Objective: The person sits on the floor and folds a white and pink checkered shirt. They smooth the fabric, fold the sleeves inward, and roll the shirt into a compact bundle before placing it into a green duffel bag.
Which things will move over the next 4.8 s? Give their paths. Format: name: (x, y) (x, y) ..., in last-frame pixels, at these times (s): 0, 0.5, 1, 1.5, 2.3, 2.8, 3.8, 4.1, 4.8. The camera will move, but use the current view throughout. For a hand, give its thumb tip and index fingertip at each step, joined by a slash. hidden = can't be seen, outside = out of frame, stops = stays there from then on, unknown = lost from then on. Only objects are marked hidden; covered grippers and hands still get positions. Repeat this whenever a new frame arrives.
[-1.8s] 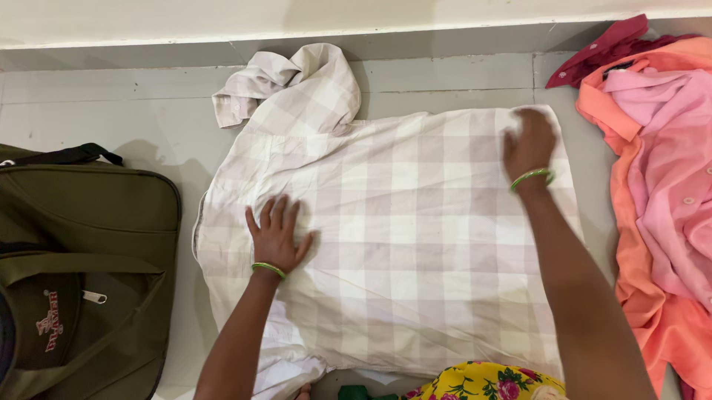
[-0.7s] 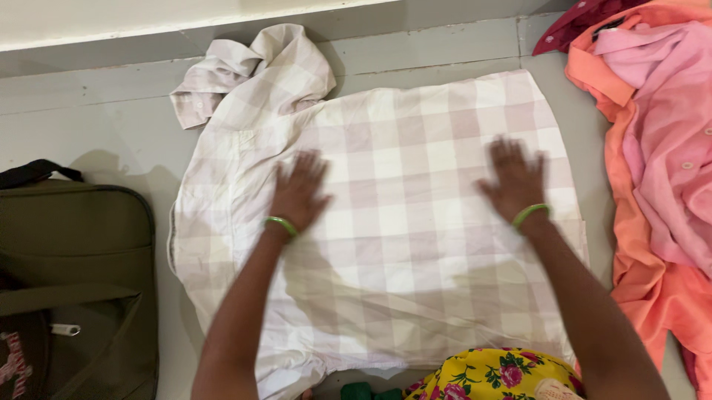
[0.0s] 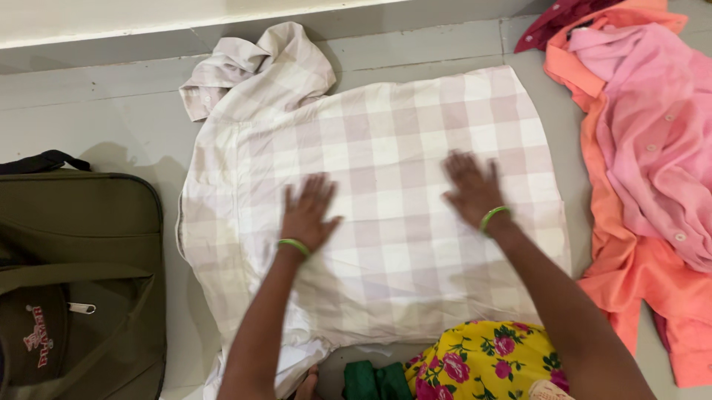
left hand: (342, 217)/(334, 182) (305, 213)/(295, 184) (307, 213)/(296, 183) (302, 210)/(295, 182) (329, 180)/(322, 155) (419, 192)/(419, 163) (425, 195)/(428, 163) stops
right hand: (445, 196)/(448, 161) (543, 164)/(553, 160) (479, 188)/(484, 181) (538, 172)/(549, 145) (531, 172)/(551, 145) (486, 171)/(485, 152) (443, 156)/(439, 140) (439, 122)/(438, 103) (420, 132)/(427, 98)

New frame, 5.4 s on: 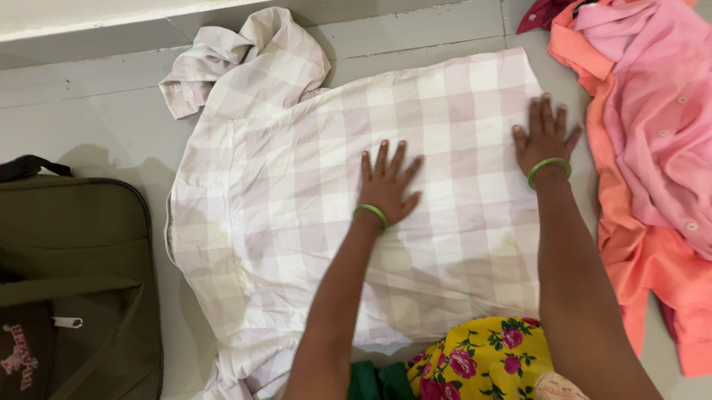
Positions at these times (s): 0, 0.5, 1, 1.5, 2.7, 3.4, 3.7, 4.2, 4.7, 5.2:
left hand: (415, 190)/(414, 155) (278, 221)/(265, 187) (247, 206)/(233, 173) (324, 281)/(312, 244) (244, 323)/(233, 273) (368, 252)/(351, 212) (284, 288)/(264, 244) (242, 262)/(228, 234) (332, 305)/(329, 251) (223, 331)/(210, 296)
right hand: (513, 132)/(532, 102) (437, 220)/(438, 183) (526, 189)/(542, 159) (411, 274)/(395, 239) (515, 286)/(514, 239) (373, 255)/(364, 217) (460, 267)/(445, 222) (494, 252)/(499, 203) (431, 310)/(391, 258) (540, 299)/(536, 242)

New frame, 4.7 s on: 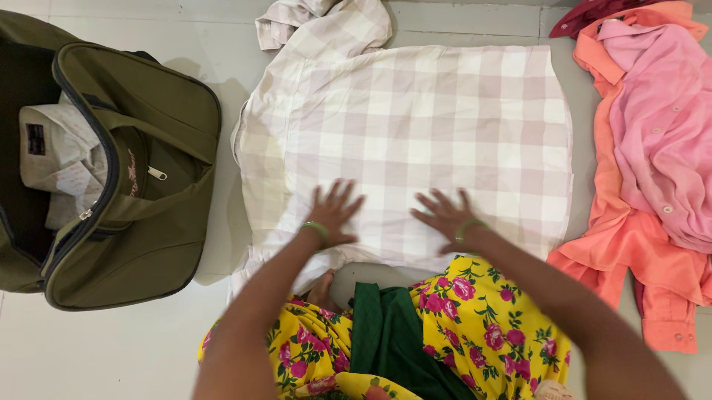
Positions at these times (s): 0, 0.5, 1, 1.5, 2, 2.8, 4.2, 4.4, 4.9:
white and pink checkered shirt: (400, 150) (400, 150) (400, 150) (400, 150) (400, 150) (400, 160) (402, 143) (403, 135) (407, 130)
left hand: (357, 241)/(362, 195) (259, 248)/(253, 217) (356, 199)/(360, 175) (257, 218)/(260, 190) (266, 237)/(278, 204) (255, 265)/(239, 241) (251, 187)/(247, 170) (252, 157)/(237, 132) (263, 142)/(224, 116)
right hand: (442, 258)/(414, 209) (540, 271)/(542, 220) (407, 213)/(407, 176) (512, 238)/(531, 196) (512, 252)/(520, 216) (520, 268)/(530, 248) (552, 205)/(551, 199) (557, 180)/(553, 175) (543, 181)/(558, 171)

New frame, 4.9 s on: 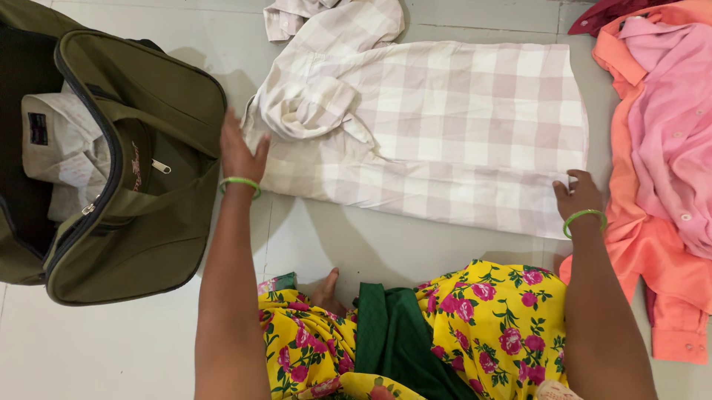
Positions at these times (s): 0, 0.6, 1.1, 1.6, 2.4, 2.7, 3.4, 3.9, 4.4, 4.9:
left hand: (270, 136)/(230, 109) (258, 168)/(251, 167) (261, 168)/(251, 166) (271, 170)/(267, 158) (367, 201)/(375, 177) (308, 199)/(313, 169) (406, 208)/(412, 176) (300, 195)/(302, 165) (313, 186)/(319, 171) (326, 200)/(330, 169)
right hand: (555, 183)/(570, 173) (565, 181)/(576, 183) (565, 179)/(577, 176) (565, 180)/(560, 173) (440, 206)/(444, 173) (510, 209)/(532, 180) (437, 207)/(435, 173) (516, 212)/(536, 180) (469, 214)/(468, 180) (464, 211)/(472, 175)

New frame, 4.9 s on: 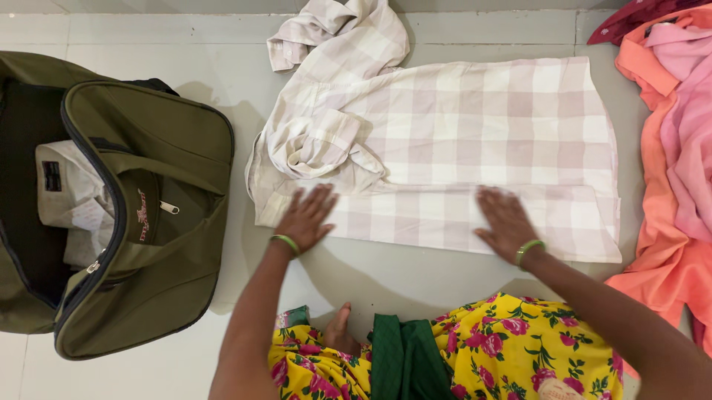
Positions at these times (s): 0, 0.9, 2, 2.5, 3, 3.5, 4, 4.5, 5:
white and pink checkered shirt: (432, 150) (432, 150) (416, 178) (413, 188) (416, 187) (416, 185) (403, 185) (405, 183) (412, 169)
left hand: (333, 224)/(335, 193) (279, 231)/(270, 200) (290, 180)/(290, 171) (336, 252)/(333, 221) (341, 250)/(352, 231) (350, 251)/(358, 225) (302, 215)/(297, 209) (310, 201)/(294, 197) (298, 197)/(290, 193)
right hand: (474, 229)/(480, 192) (541, 234)/(570, 205) (501, 227)/(519, 192) (468, 260)/(472, 234) (456, 281)/(465, 244) (410, 271)/(412, 263) (451, 246)/(460, 223) (531, 245)/(536, 199) (570, 221)/(572, 209)

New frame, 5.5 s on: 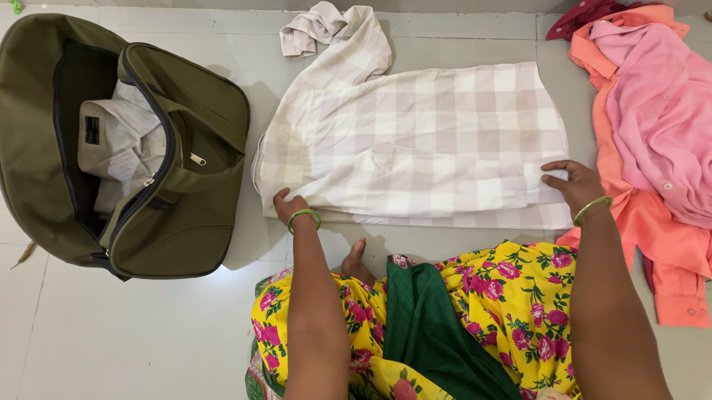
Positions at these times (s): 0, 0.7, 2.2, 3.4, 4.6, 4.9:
left hand: (298, 204)/(288, 191) (286, 197)/(268, 186) (363, 185)/(362, 168) (339, 192)/(332, 163) (331, 168)/(326, 141) (318, 162)/(310, 137)
right hand: (543, 182)/(545, 172) (500, 163)/(501, 155) (412, 199)/(411, 170) (491, 198)/(492, 166) (485, 175)/(490, 145) (536, 172)/(554, 147)

